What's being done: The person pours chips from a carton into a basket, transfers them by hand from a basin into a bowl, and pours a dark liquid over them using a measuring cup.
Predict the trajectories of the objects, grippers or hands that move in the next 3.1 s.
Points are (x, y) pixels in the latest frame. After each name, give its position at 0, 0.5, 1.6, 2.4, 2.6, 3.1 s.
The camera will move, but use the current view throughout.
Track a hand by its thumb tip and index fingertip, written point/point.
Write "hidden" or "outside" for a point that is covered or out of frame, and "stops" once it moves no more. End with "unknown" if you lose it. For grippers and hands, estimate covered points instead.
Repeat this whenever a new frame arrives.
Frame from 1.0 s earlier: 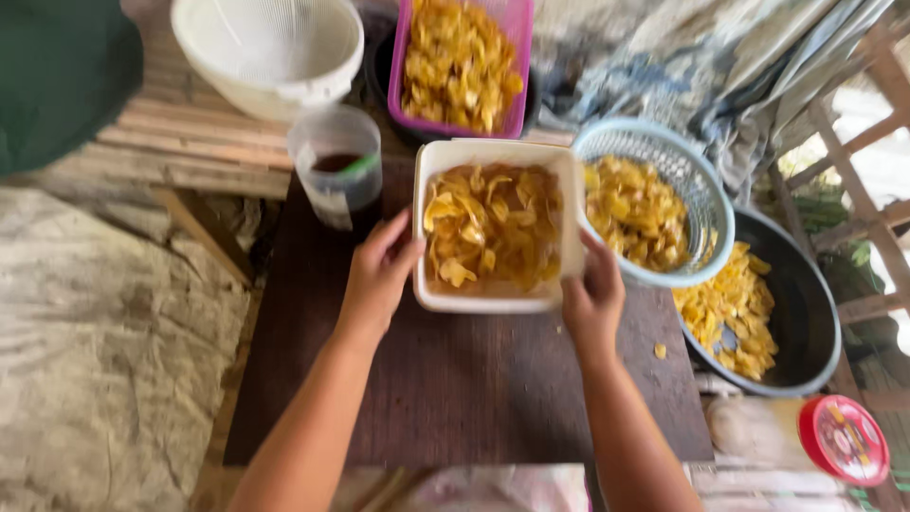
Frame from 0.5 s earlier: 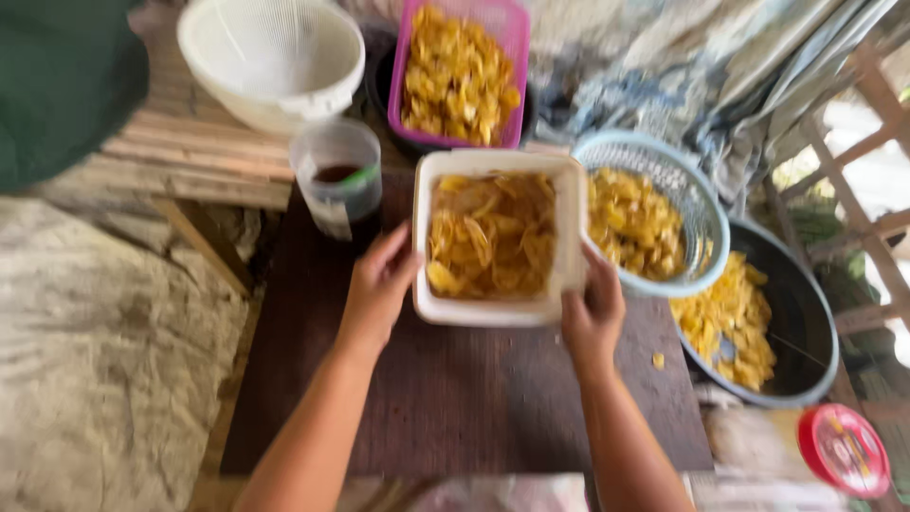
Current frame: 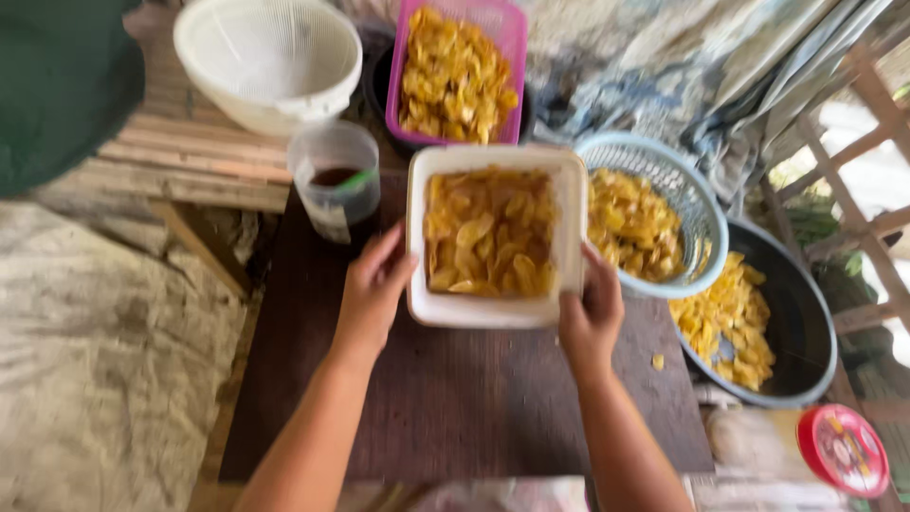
right hand: (569, 290)/(586, 246) (576, 285)/(593, 237) (560, 277)/(565, 234) (565, 286)/(575, 243) (557, 286)/(562, 246) (556, 286)/(561, 244)

